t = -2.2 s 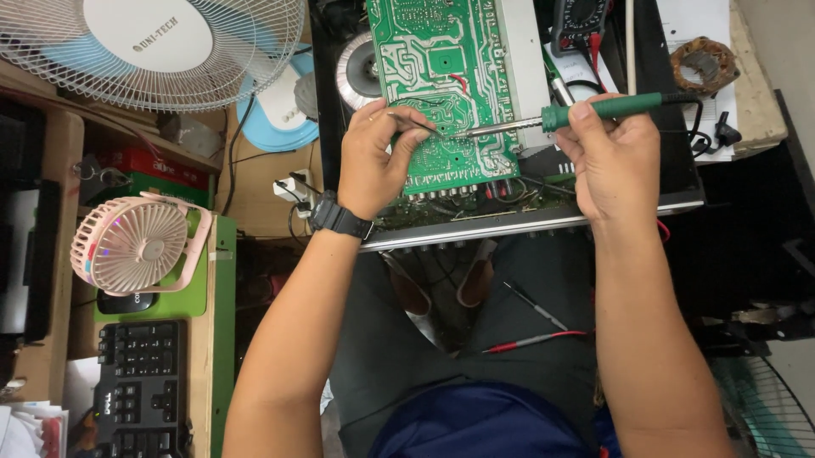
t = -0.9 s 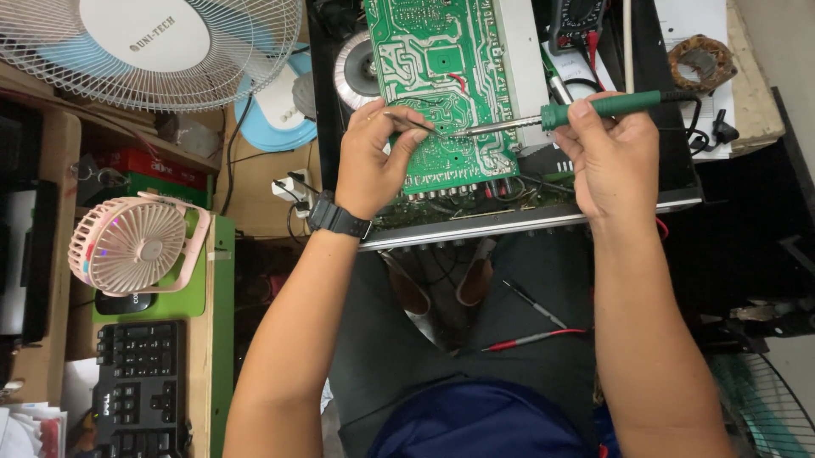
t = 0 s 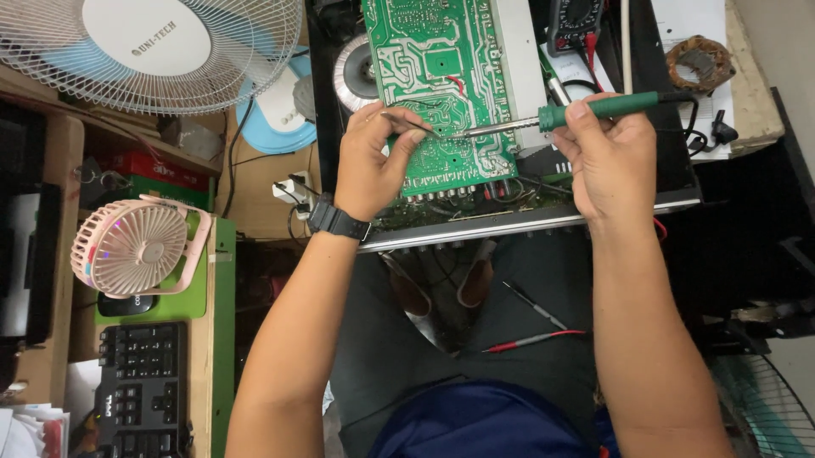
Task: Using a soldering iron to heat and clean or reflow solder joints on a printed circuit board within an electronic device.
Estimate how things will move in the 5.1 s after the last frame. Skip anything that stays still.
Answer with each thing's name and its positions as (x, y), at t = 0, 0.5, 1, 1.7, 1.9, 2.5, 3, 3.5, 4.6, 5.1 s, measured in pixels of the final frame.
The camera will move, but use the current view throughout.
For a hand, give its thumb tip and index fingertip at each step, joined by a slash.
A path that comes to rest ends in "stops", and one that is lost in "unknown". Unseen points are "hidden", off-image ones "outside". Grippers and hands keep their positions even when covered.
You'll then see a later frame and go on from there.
metal tweezers: (411, 125) (413, 125) (413, 122) (411, 123) (412, 123) (415, 125) (416, 124) (415, 123) (409, 102) (402, 123)
left hand: (424, 130)/(417, 138) (422, 130)/(420, 133) (424, 128)/(419, 135) (420, 127)/(416, 136) (422, 128)/(416, 137) (425, 129)/(417, 138) (425, 128)/(418, 138) (420, 128)/(413, 142) (411, 101)/(413, 102) (405, 129)/(397, 126)

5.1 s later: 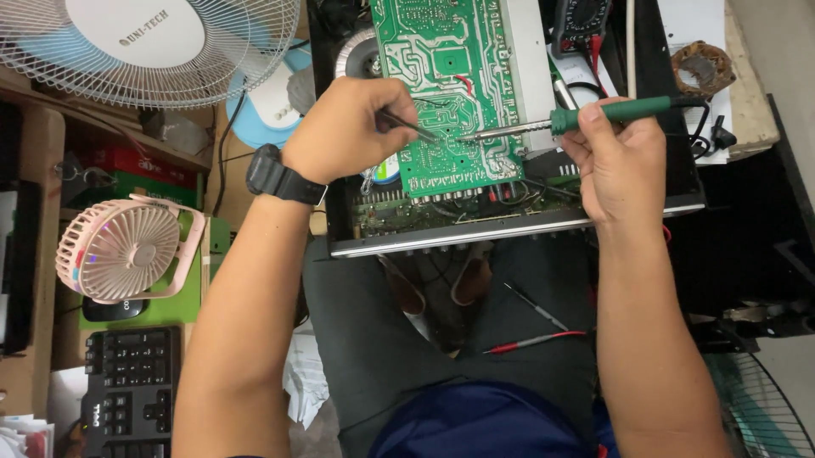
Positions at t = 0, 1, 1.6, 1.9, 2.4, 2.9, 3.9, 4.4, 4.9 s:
metal tweezers: (411, 126) (438, 128) (443, 126) (445, 129) (444, 128) (442, 125) (432, 120) stops
left hand: (414, 131)/(406, 129) (436, 126)/(433, 124) (436, 119)/(432, 120) (437, 120)/(431, 122) (436, 118)/(433, 119) (434, 116)/(432, 116) (428, 117)/(430, 116) (429, 117)/(430, 116) (427, 124)/(432, 118)

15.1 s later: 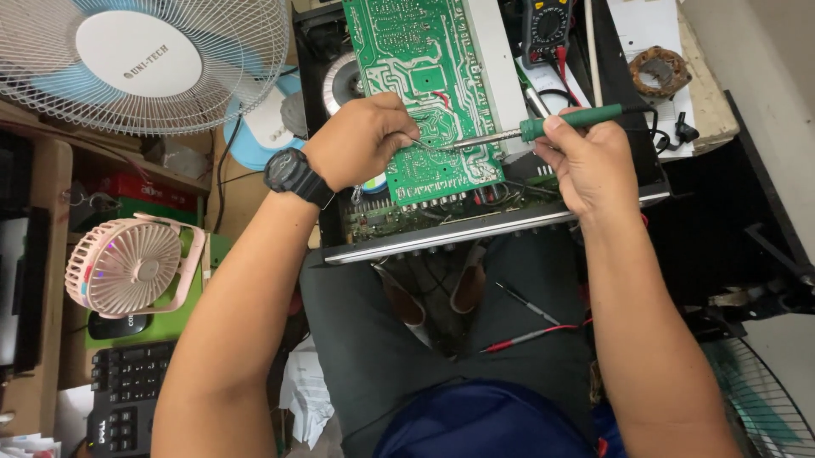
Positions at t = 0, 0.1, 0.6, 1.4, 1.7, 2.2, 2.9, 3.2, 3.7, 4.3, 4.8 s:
green-handled soldering iron: (532, 129) (532, 129) (535, 140) (530, 171) (525, 189) stops
right hand: (549, 118)/(561, 114) (548, 118)/(561, 114) (554, 133)/(571, 127) (551, 175)/(573, 170) (544, 197)/(565, 200) (539, 192)/(561, 191) (540, 192)/(558, 191) (540, 193)/(558, 192) (541, 193)/(558, 193) (550, 190)/(567, 190) (542, 190)/(561, 189)

